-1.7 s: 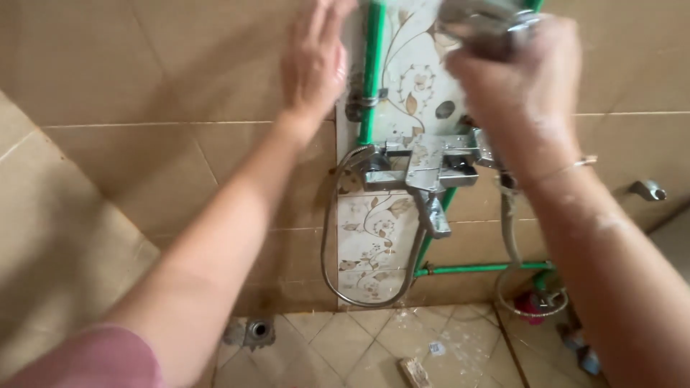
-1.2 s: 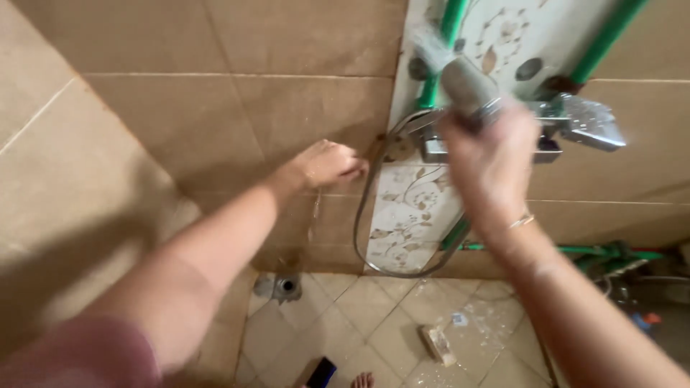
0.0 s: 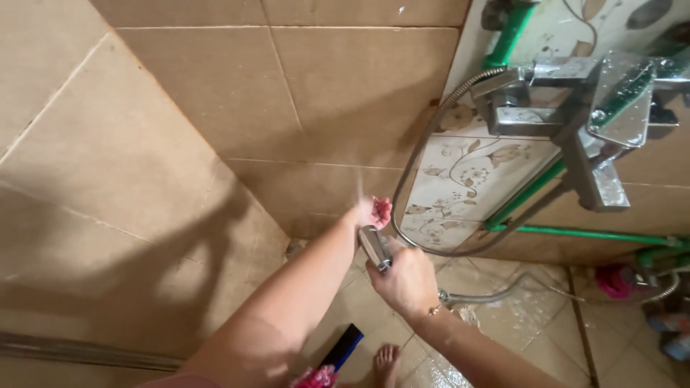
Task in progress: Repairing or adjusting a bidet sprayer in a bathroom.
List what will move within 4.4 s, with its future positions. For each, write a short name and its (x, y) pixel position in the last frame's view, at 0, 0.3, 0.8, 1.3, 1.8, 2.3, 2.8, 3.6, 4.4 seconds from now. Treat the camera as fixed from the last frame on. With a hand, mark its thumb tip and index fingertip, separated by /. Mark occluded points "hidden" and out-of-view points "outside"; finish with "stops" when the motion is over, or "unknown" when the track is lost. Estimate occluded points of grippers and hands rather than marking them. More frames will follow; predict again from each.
chrome bidet sprayer: (377, 250) (459, 218) (489, 242) (491, 258) (449, 327) outside outside outside (471, 351)
left hand: (378, 199)/(386, 200) (384, 205)/(392, 205) (376, 215)/(383, 219) (401, 222)/(409, 223) (404, 244)/(413, 246) (442, 305)/(450, 304) (454, 318)/(465, 319) (435, 301)/(445, 302) (412, 269)/(416, 269)
right hand: (371, 263)/(380, 244) (444, 225)/(455, 231) (477, 248)/(485, 248) (474, 263)/(487, 259) (440, 339)/(451, 335) outside outside outside (444, 362)/(440, 350)

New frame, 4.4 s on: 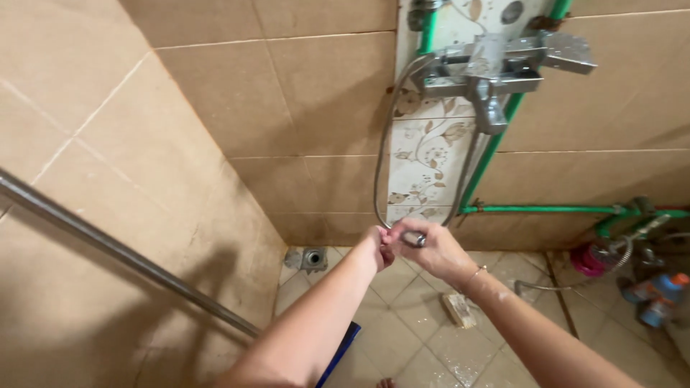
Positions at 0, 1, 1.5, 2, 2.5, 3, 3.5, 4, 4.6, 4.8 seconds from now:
chrome bidet sprayer: (413, 238) (389, 226) (406, 218) (436, 233) (453, 244) (526, 282) (467, 259) (454, 234) (459, 240) (454, 228)
looped metal shower hose: (388, 224) (388, 224) (388, 224) (388, 224) (388, 224) (439, 221) (353, 217) (363, 201) (360, 204) (363, 207)
left hand: (386, 234)/(389, 233) (347, 227)/(351, 224) (367, 217)/(373, 216) (372, 207)/(379, 206) (401, 207)/(405, 210) (487, 169)/(478, 184) (401, 191)/(398, 197) (400, 187)/(399, 195) (407, 187)/(405, 190) (410, 192)/(408, 197)
right hand: (395, 249)/(392, 242) (384, 225)/(383, 219) (402, 221)/(402, 215) (434, 232)/(433, 231) (444, 245)/(447, 243) (512, 278)/(515, 277) (461, 256)/(462, 256) (444, 226)/(446, 230) (458, 211)/(458, 215) (449, 227)/(448, 229)

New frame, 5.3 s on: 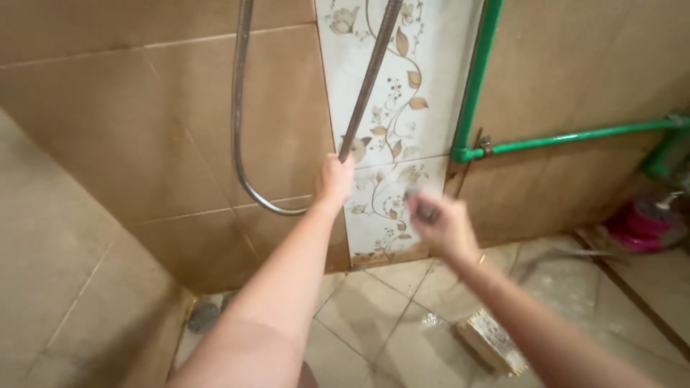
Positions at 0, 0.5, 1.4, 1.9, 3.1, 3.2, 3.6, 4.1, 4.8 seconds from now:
chrome bidet sprayer: (424, 208) (413, 167) (314, 251) (358, 276) (374, 301) (395, 287) (481, 207) outside hidden
looped metal shower hose: (296, 211) (299, 224) (333, 221) (335, 218) (344, 215) (350, 214) (365, 191) stops
left hand: (348, 154)/(348, 171) (348, 193)/(347, 205) (359, 225)/(340, 215) (362, 215)/(353, 221) (358, 230)/(356, 206) (363, 233)/(360, 206) (391, 223)/(389, 228) (517, 119)/(528, 119) unknown
right hand: (409, 211)/(412, 208) (396, 172)/(398, 168) (314, 257)/(311, 252) (351, 281)/(347, 271) (371, 312)/(367, 305) (387, 295)/(387, 286) (476, 224)/(472, 215) unknown

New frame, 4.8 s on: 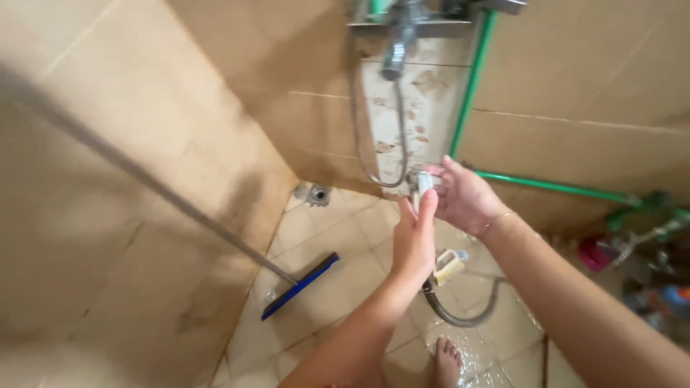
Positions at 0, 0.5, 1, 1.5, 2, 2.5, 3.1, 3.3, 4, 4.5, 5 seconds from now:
chrome bidet sprayer: (424, 196) (360, 252) (353, 242) (397, 226) (480, 182) (443, 173) (398, 164) (384, 162) (414, 165) (469, 156) (509, 131)
left hand: (430, 193)/(422, 188) (355, 245)/(371, 249) (347, 220)/(367, 224) (401, 195)/(415, 210) (482, 168)/(485, 187) (436, 154)/(446, 163) (396, 141)/(413, 171) (383, 141)/(397, 176) (409, 154)/(427, 176) (464, 148)/(479, 166) (527, 140)/(516, 150)
right hand: (446, 157)/(423, 171) (382, 143)/(383, 148) (402, 167)/(396, 181) (431, 175)/(428, 177) (403, 172)/(397, 179) (393, 177)/(383, 176) (436, 203)/(430, 196) (422, 184)/(424, 180) (448, 151)/(443, 158) (507, 141)/(504, 138) (498, 107)/(495, 122)

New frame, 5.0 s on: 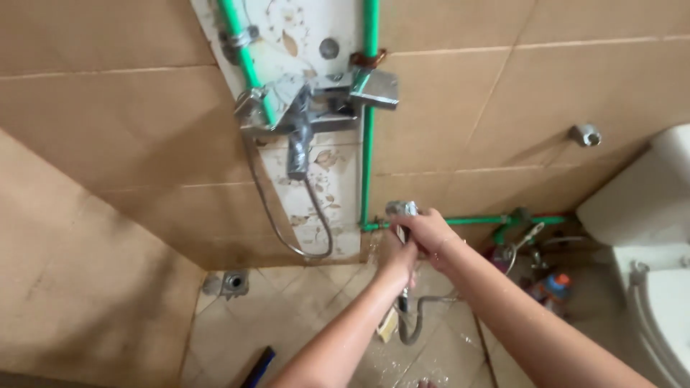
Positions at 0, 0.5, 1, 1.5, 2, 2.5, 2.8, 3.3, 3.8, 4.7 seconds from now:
chrome bidet sprayer: (403, 224) (439, 253) (423, 256) (324, 315) (247, 350) (237, 345) (235, 349) (242, 324) (266, 311) outside
left hand: (420, 228)/(413, 233) (381, 213)/(389, 215) (343, 218)/(343, 227) (314, 262)/(307, 263) (267, 289)/(268, 298) (226, 276)/(225, 301) (245, 274)/(244, 284) (238, 303)/(239, 307) (256, 265)/(264, 275) outside
right hand: (388, 214)/(390, 219) (442, 267)/(436, 252) (426, 276)/(424, 270) (326, 328)/(324, 314) (252, 365)/(259, 346) (234, 364)/(249, 351) (232, 370)/(247, 358) (240, 348)/(256, 340) (263, 336)/(281, 326) (186, 356)/(197, 371)

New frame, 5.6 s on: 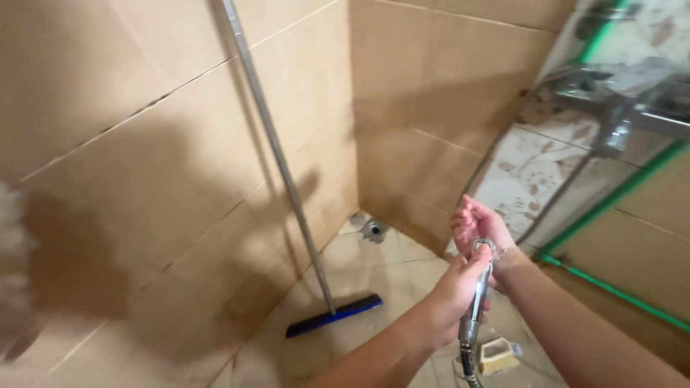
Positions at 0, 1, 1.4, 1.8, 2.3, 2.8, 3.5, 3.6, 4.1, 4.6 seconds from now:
chrome bidet sprayer: (478, 282) (495, 282) (428, 316) (368, 316) (348, 303) outside outside outside outside outside
left hand: (484, 248)/(489, 266) (494, 247)/(505, 272) (405, 282)/(420, 284) (385, 322)/(379, 318) (343, 353)/(346, 348) outside outside outside outside outside
right hand: (468, 197)/(473, 212) (477, 239)/(470, 235) (410, 270)/(413, 290) (367, 325)/(370, 333) (342, 316)/(358, 317) outside outside outside outside outside

